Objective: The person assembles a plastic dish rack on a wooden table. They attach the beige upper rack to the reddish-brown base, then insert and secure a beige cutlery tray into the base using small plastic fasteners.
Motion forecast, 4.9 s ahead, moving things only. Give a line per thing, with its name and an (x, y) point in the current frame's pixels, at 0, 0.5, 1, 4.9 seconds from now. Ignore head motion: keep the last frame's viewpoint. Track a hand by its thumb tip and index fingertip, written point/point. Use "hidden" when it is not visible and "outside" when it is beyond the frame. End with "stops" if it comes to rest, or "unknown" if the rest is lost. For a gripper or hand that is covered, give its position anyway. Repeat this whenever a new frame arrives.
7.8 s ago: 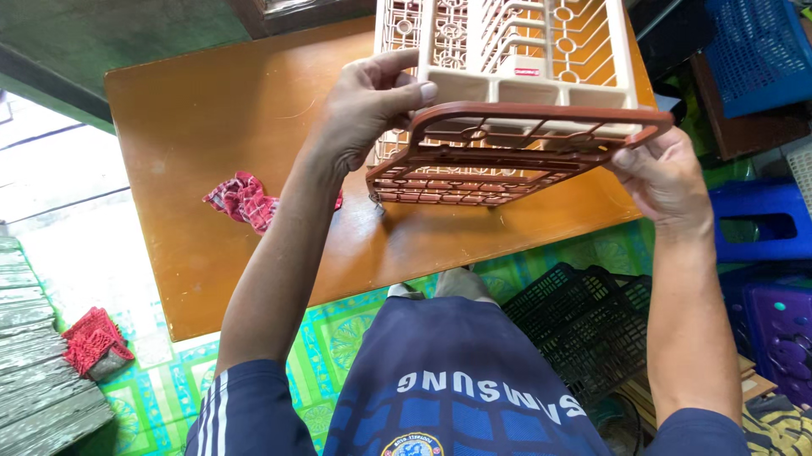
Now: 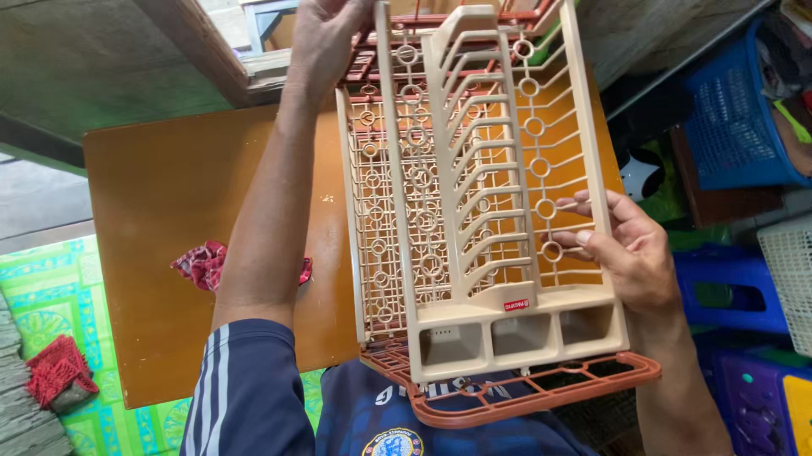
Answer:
beige and reddish-brown plastic dish rack: (482, 209) (476, 223) (483, 219) (487, 166)
left hand: outside/(381, 5) (347, 37)/(353, 24) (335, 151)/(346, 163) (379, 72)/(376, 60)
right hand: (585, 234)/(576, 195) (585, 247)/(575, 212) (599, 239)/(588, 198) (513, 224)/(510, 217)

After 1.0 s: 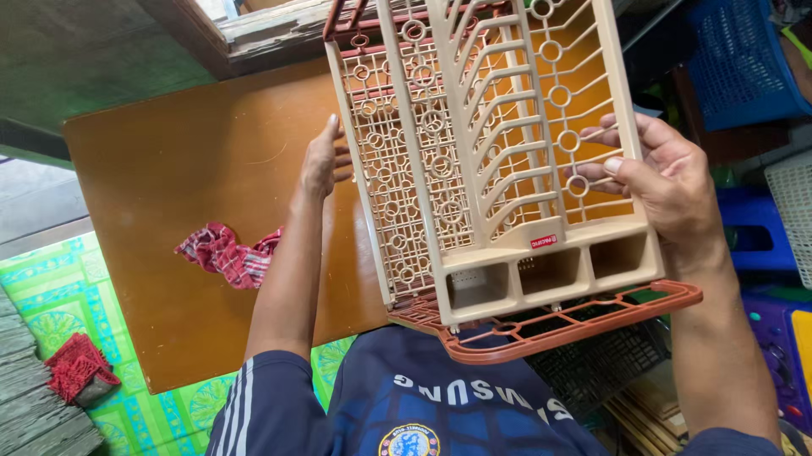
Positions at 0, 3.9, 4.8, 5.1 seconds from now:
beige and reddish-brown plastic dish rack: (495, 158) (492, 111) (496, 166) (491, 164)
left hand: (333, 114)/(344, 130) (374, 8)/outside (386, 164)/(412, 120) (382, 178)/(409, 121)
right hand: (619, 160)/(604, 121) (520, 176)/(516, 168) (559, 232)/(659, 137) (596, 229)/(633, 129)

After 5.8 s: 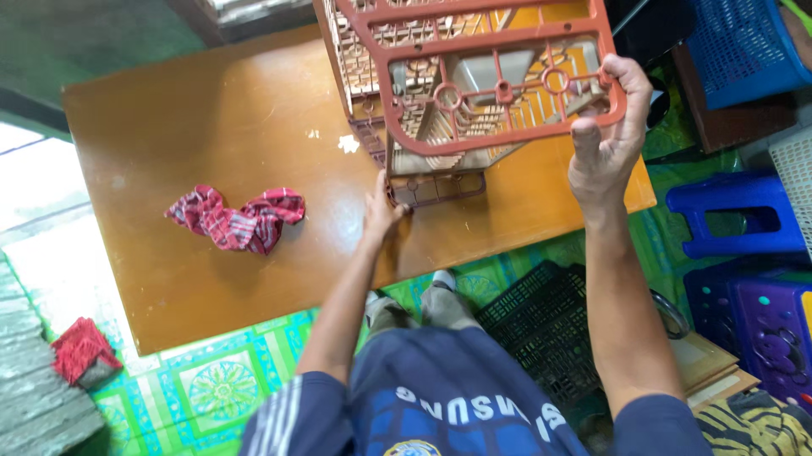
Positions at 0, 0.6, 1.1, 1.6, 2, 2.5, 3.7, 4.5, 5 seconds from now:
beige and reddish-brown plastic dish rack: (467, 84) (460, 91) (453, 107) (449, 104) (442, 103) (453, 112) (447, 100) stops
left hand: (404, 208)/(381, 170) (377, 190)/(376, 168) (370, 195)/(375, 183) (370, 191)/(374, 188) (368, 195)/(368, 175) (369, 133)/(357, 62) (346, 124)/(350, 100) (360, 113)/(356, 108) (364, 99)/(375, 99)
right hand: (578, 134)/(608, 71) (554, 159)/(594, 100) (532, 175)/(585, 102) (513, 175)/(570, 98) (507, 181)/(560, 104) (527, 183)/(582, 97) (578, 132)/(577, 101) (590, 132)/(587, 112) (588, 129)/(576, 117)

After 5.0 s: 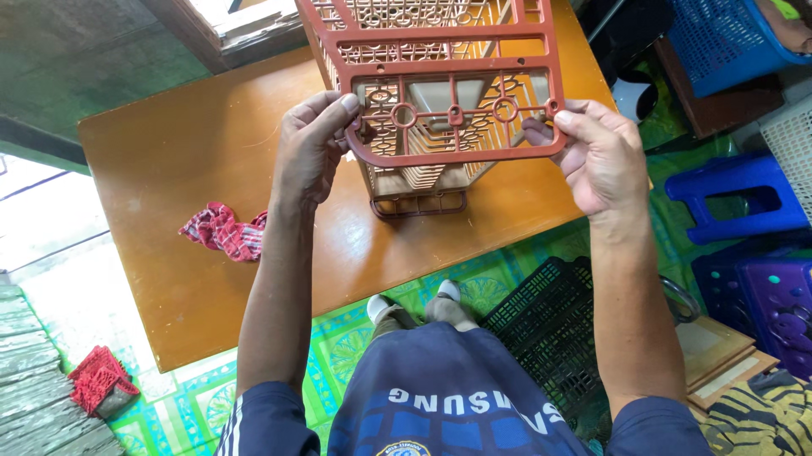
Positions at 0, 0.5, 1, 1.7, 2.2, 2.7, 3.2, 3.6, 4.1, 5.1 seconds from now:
left hand: (350, 100)/(360, 100) (356, 105)/(366, 106) (338, 82)/(361, 100) (357, 68)/(374, 85) (358, 72)/(373, 97) (334, 90)/(365, 88) (348, 85)/(366, 76) (349, 84)/(369, 77) (350, 84)/(368, 74) (354, 92)/(371, 109)
right hand: (565, 116)/(553, 106) (560, 99)/(555, 111) (553, 110)/(552, 120) (530, 67)/(518, 73) (525, 77)/(509, 82) (500, 62)/(514, 32) (418, 72)/(421, 62) stops

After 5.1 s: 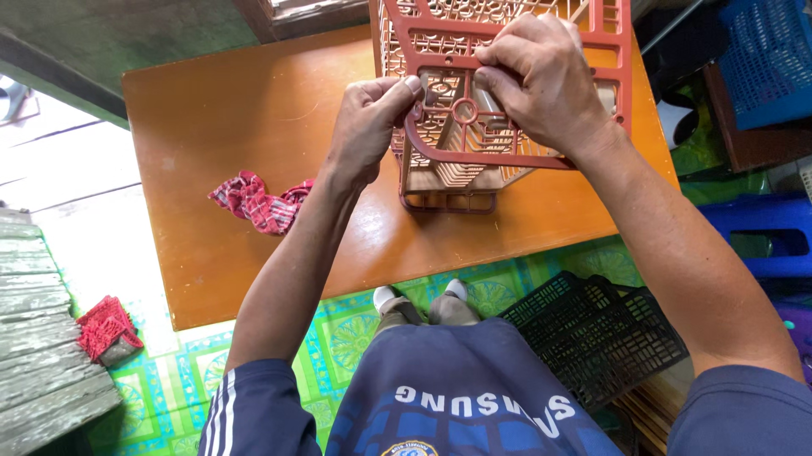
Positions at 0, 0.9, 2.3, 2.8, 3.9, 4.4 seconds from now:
beige and reddish-brown plastic dish rack: (488, 91) (488, 92) (481, 97) (483, 98) (473, 93) (473, 96)
left hand: (414, 83)/(427, 102) (389, 87)/(403, 107) (533, 66)/(528, 59) (553, 95)/(522, 74) (542, 73)/(533, 55) (412, 66)/(404, 95)
right hand: (483, 77)/(488, 67) (608, 105)/(583, 126) (588, 148)/(571, 127) (592, 92)/(568, 97) (568, 96)/(553, 94) (575, 93)/(561, 91)

